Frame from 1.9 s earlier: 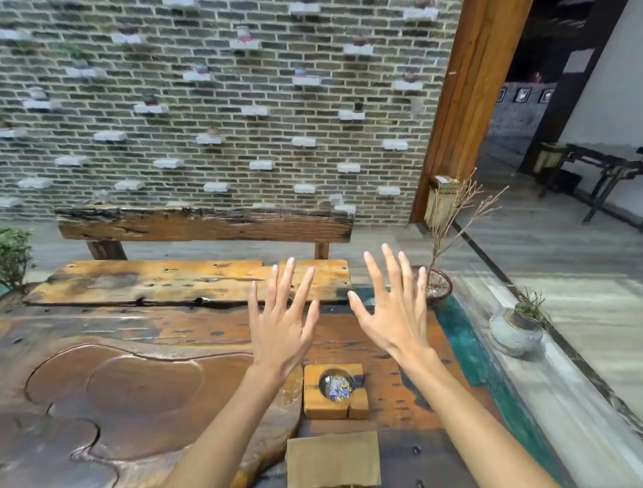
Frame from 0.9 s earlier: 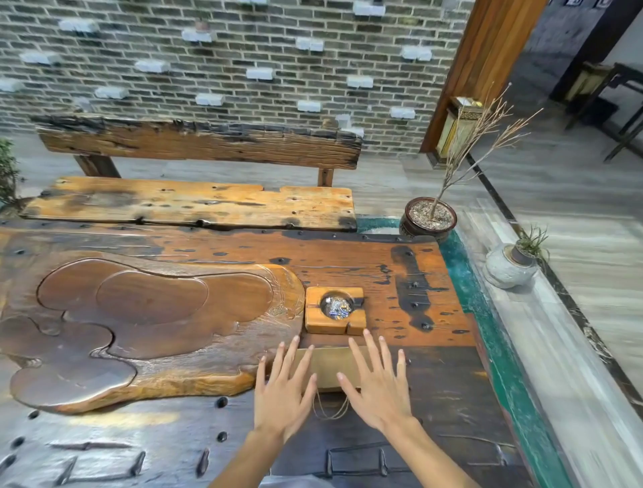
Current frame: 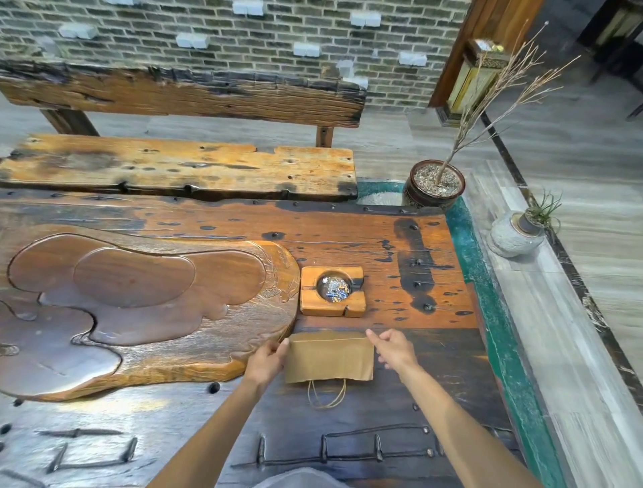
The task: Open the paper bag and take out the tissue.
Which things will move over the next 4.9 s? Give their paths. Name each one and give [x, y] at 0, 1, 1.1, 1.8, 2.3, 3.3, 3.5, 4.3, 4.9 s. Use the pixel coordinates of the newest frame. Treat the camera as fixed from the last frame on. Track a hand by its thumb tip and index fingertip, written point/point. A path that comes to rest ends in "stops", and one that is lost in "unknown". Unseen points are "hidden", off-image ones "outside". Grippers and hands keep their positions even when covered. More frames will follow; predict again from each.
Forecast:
brown paper bag with handles: [329, 359] [329, 382] [327, 387] [327, 403] [333, 402] [334, 405] [337, 412] [340, 403] [339, 394]
left hand: [287, 339]/[286, 349] [286, 371]/[282, 364] [286, 373]/[286, 367] [281, 343]/[293, 347] [305, 355]/[296, 364] [323, 372]/[300, 351] [294, 388]/[286, 344] [278, 403]/[292, 354] [282, 410]/[296, 351]
right hand: [368, 329]/[379, 347] [360, 362]/[370, 364] [350, 368]/[355, 358] [339, 359]/[359, 374] [365, 355]/[355, 358] [318, 401]/[317, 385] [317, 429]/[315, 363] [371, 422]/[335, 360] [360, 408]/[348, 390]

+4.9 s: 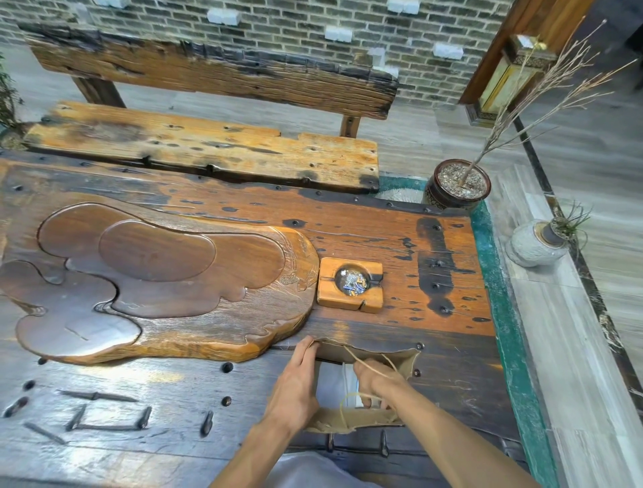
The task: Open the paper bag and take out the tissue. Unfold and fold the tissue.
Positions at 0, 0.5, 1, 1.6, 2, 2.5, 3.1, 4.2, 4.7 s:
brown paper bag with handles: [358, 388] [359, 384] [361, 387] [369, 393] [370, 400] outside stops
white tissue: [337, 385] [337, 385] [337, 386] [356, 380] [381, 383] [424, 356] [426, 314] [456, 255] [465, 238]
left hand: [299, 397]/[316, 341] [303, 394]/[317, 336] [301, 403]/[316, 346] [311, 405]/[318, 345] [323, 394]/[335, 348] [429, 417]/[414, 287] [389, 267]/[407, 268] [396, 214]/[413, 201] [362, 204]/[404, 202]
right hand: [374, 403]/[362, 384] [349, 380]/[358, 379] [355, 380]/[354, 381] [361, 381]/[370, 378] [395, 362]/[390, 363] [432, 302]/[422, 299] [496, 242]/[471, 226] [443, 232]/[443, 198] [472, 219]/[474, 198]

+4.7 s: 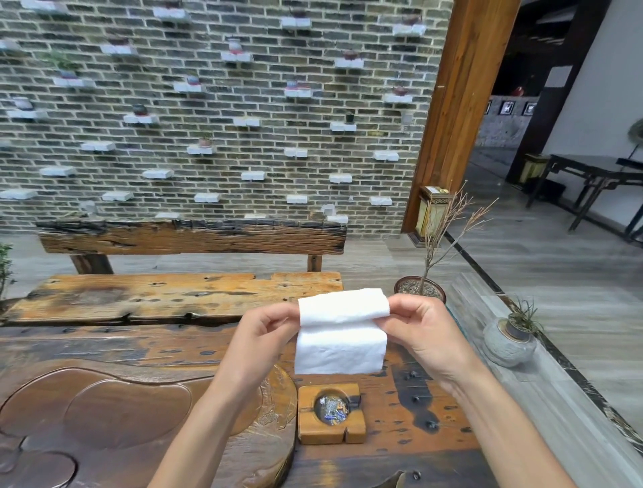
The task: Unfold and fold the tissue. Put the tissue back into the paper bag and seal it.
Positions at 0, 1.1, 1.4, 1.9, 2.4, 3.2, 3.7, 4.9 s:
brown paper bag with handles: [387, 482] hidden hidden hidden hidden hidden hidden outside
white tissue: [342, 331] [354, 336] [350, 335] [341, 322] [345, 321] [352, 307] [351, 320] [431, 482]
left hand: [301, 324]/[324, 318] [325, 313]/[327, 314] [328, 308]/[329, 313] [308, 289]/[315, 306] [312, 280]/[318, 294] [341, 282]/[344, 287] [328, 286]/[336, 304] outside
right hand: [372, 322]/[365, 309] [377, 303]/[384, 289] [366, 295]/[361, 304] [353, 283]/[358, 306] [371, 280]/[376, 322] [365, 295]/[357, 305] [374, 279]/[366, 314] [428, 449]/[410, 458]

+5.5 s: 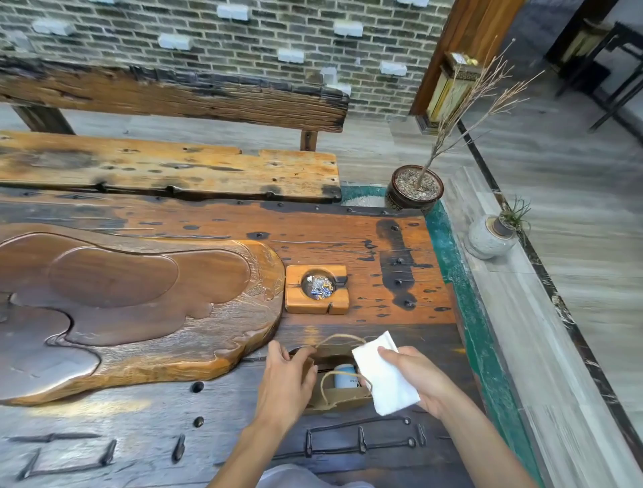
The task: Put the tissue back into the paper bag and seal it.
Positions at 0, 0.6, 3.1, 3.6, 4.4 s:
brown paper bag with handles: [340, 380] [332, 386] [327, 374] stops
white tissue: [385, 374] [355, 378] [303, 381] [311, 379] [311, 379]
left hand: [316, 365]/[316, 349] [291, 377]/[297, 343] [276, 382]/[293, 335] [278, 380]/[294, 334] [280, 377]/[296, 334]
right hand: [378, 350]/[374, 362] [347, 369]/[343, 373] [305, 377]/[304, 379] [313, 371]/[310, 376] [338, 372]/[331, 372]

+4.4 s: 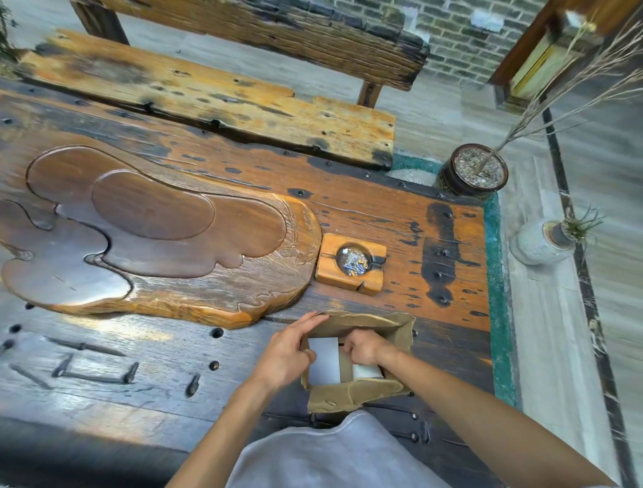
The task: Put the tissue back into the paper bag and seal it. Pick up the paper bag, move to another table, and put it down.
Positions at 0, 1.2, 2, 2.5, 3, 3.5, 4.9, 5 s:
brown paper bag with handles: [358, 362] [368, 362] [376, 366] [380, 372] [369, 374] [351, 374] [353, 363] [354, 360]
blue and white paper cup: [367, 369] [362, 355] [370, 354] [377, 362] [377, 362] hidden hidden hidden
left hand: [305, 354]/[328, 314] [309, 352]/[333, 313] [318, 355]/[344, 318] [325, 349]/[347, 331] [324, 332]/[333, 344] [318, 360]/[320, 348] [317, 353]/[321, 355] [317, 344]/[319, 349]
right hand: [359, 356]/[351, 353] [372, 348]/[371, 345] [372, 344]/[381, 350] [461, 327]/[455, 343] [423, 327]/[413, 352] [385, 381]/[382, 360] [389, 368]/[387, 365] [391, 361]/[395, 367]

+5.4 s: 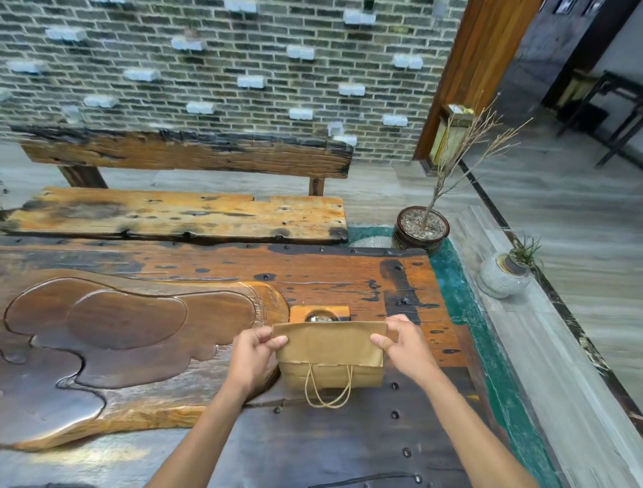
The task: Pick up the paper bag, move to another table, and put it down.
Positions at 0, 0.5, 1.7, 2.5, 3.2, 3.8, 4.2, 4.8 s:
brown paper bag with handles: [331, 354] [334, 224] [217, 88] hidden hidden hidden outside outside
left hand: [286, 341]/[269, 354] [276, 199]/[272, 197] outside unknown
right hand: [372, 336]/[379, 338] [390, 204]/[404, 192] [329, 18]/outside unknown

